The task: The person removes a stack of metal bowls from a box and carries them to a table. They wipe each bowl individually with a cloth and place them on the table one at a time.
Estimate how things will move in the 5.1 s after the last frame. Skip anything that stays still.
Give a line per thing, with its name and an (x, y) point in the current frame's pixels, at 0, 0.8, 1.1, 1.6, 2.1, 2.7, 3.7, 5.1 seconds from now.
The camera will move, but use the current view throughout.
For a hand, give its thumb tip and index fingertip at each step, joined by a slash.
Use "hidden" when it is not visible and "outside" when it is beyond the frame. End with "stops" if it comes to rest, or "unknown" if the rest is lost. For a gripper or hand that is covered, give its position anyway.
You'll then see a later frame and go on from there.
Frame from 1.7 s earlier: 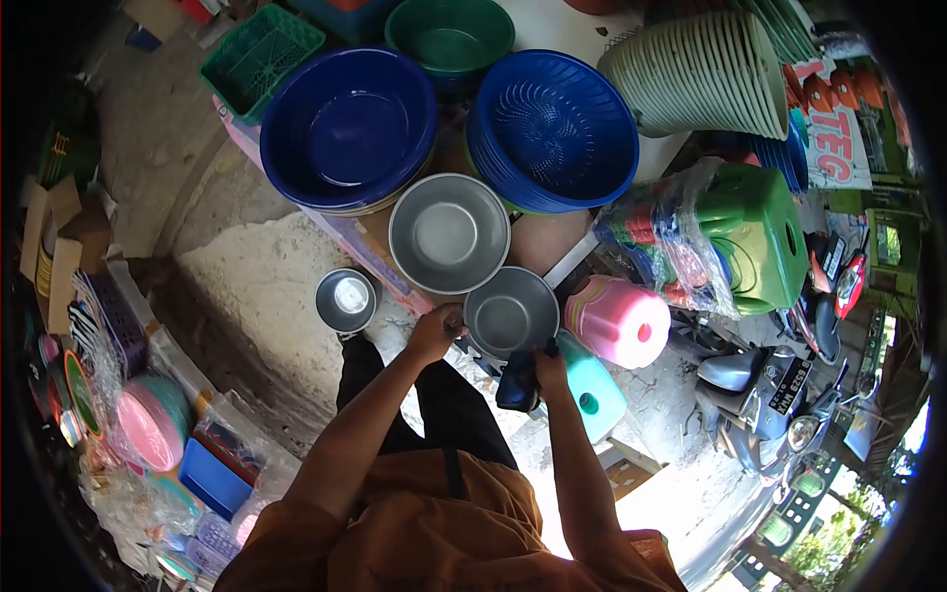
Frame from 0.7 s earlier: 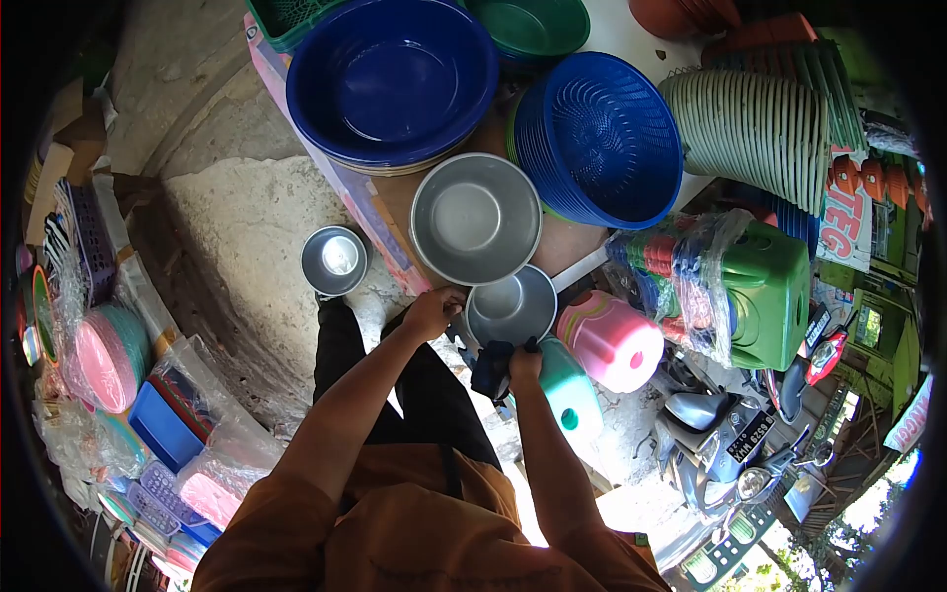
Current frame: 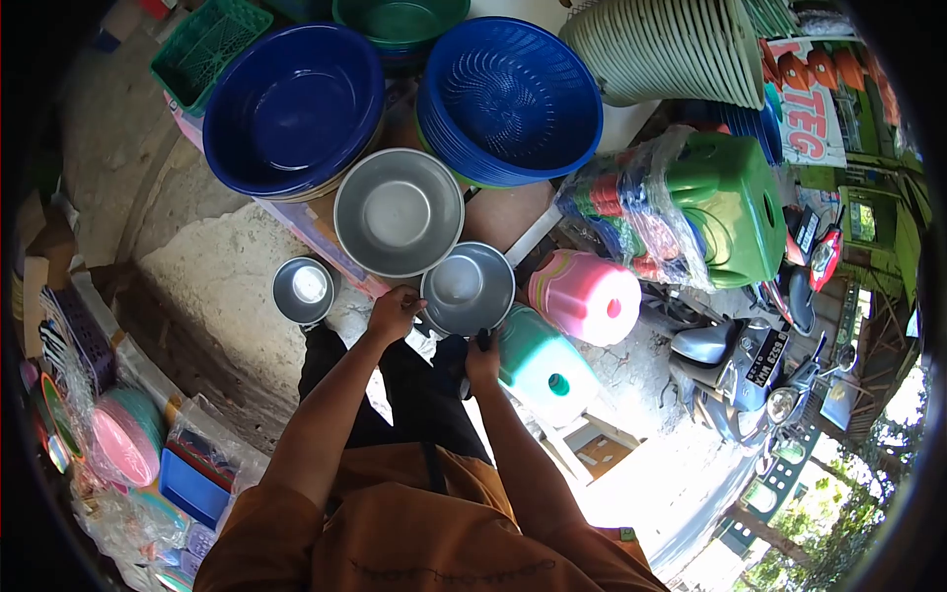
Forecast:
dark blue cloth: (453, 360) (435, 372) (392, 366) (334, 323) (326, 319) (290, 337) (85, 317) (124, 340)
silver metal bowl: (303, 290) (303, 290) (303, 290) (303, 290) (301, 290) (246, 308) (85, 350) (77, 392)
left hand: (426, 304)/(416, 297) (394, 318)/(389, 312) (315, 346)/(311, 342) (279, 327)/(269, 315) (280, 304)/(273, 295) (228, 342)/(222, 332) (79, 390)/(72, 386) (71, 423)/(83, 430)
right hand: (471, 337)/(497, 328) (434, 370)/(447, 359) (397, 368)/(399, 356) (338, 316)/(347, 300) (330, 315)/(339, 292) (291, 338)/(307, 326) (115, 362)/(67, 309) (138, 386)/(119, 336)

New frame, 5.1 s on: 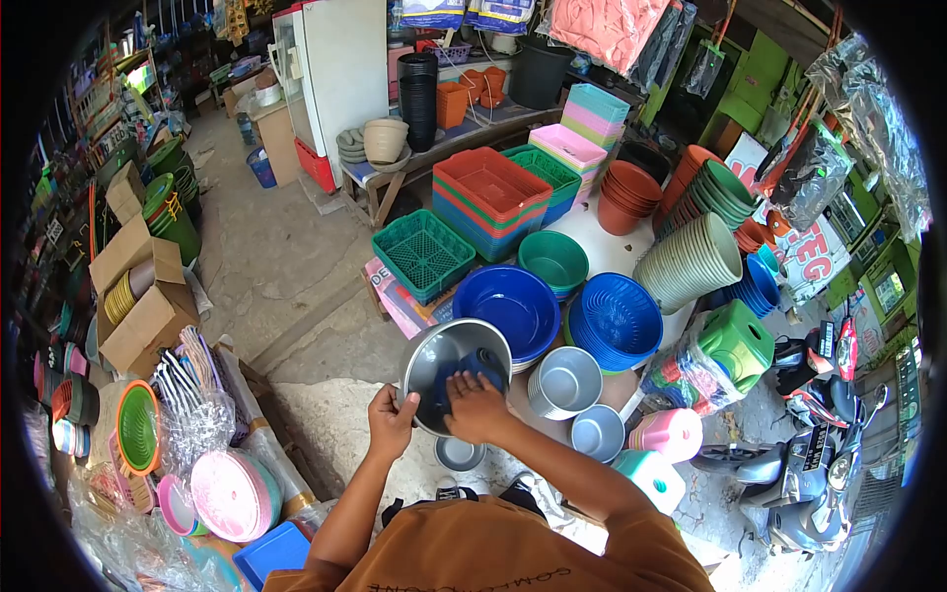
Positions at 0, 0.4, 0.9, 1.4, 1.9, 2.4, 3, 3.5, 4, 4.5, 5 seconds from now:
dark blue cloth: (462, 380) (444, 417) (440, 349) (474, 399) (463, 355) (461, 414) (494, 409) (478, 418) (515, 363) (518, 403) (543, 371)
silver metal bowl: (456, 376) (380, 339) (442, 360) (402, 348) (458, 366) (461, 364) (468, 430) (470, 377) (473, 398) (481, 376) (487, 402)
left hand: (416, 393)/(404, 409) (351, 378)/(353, 389) (392, 386)/(386, 400) (367, 373)/(361, 389) (412, 377)/(398, 396) (421, 392)/(416, 407) (468, 452)/(451, 439) (412, 367)/(444, 379) (420, 380)/(445, 392) (419, 366)/(466, 359) (468, 403)/(469, 392)
right hand: (454, 410)/(453, 379) (470, 391)/(452, 394) (414, 373)/(417, 325) (476, 375)/(468, 375) (470, 380)/(456, 354) (453, 433)/(441, 404) (504, 428)/(483, 410) (467, 459)/(445, 423) (514, 374)/(509, 356) (483, 429)/(512, 391) (535, 389)/(540, 369)

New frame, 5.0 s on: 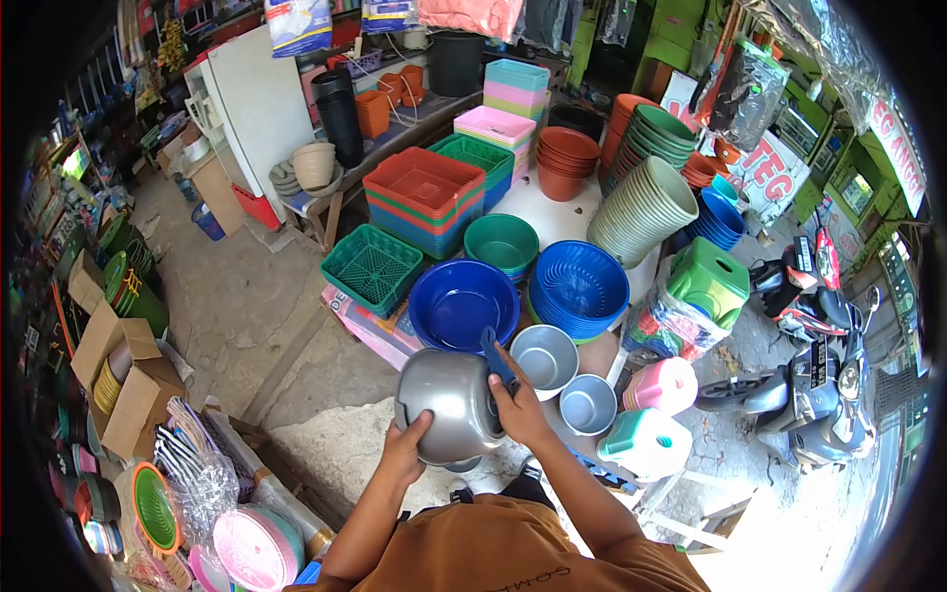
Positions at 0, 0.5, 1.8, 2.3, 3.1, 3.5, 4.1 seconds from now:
dark blue cloth: (497, 363) (545, 452) (603, 453) (593, 453) (522, 486) (483, 467) (483, 467)
silver metal bowl: (450, 406) (492, 418) (602, 404) (588, 403) stops
left hand: (426, 413)/(428, 400) (490, 447)/(485, 438) (576, 405)/(572, 398) (563, 407)/(561, 400) (470, 493)/(466, 491) (440, 472)/(429, 466) (433, 459)/(429, 458)
right hand: (491, 383)/(495, 361) (547, 432)/(553, 425) (615, 431)/(623, 428) (602, 432)/(610, 423) (526, 479)/(527, 477) (485, 458)/(489, 444) (485, 460)/(487, 450)

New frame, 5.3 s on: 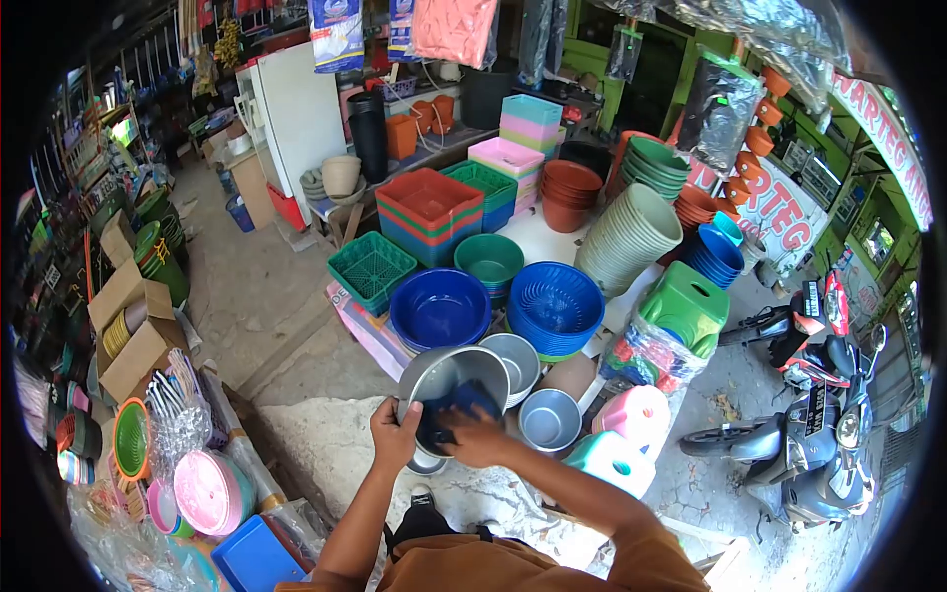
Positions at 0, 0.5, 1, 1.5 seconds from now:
dark blue cloth: (463, 410) (592, 393) (566, 443) (554, 418)
silver metal bowl: (453, 397) (475, 415) (506, 435) (503, 447)
left hand: (418, 403)/(410, 421) (431, 437)/(433, 455) (465, 455)/(452, 451) (492, 478)/(489, 478)
right hand: (449, 441)/(441, 411) (616, 397)/(596, 384) (556, 448)/(568, 430) (546, 445)/(551, 416)

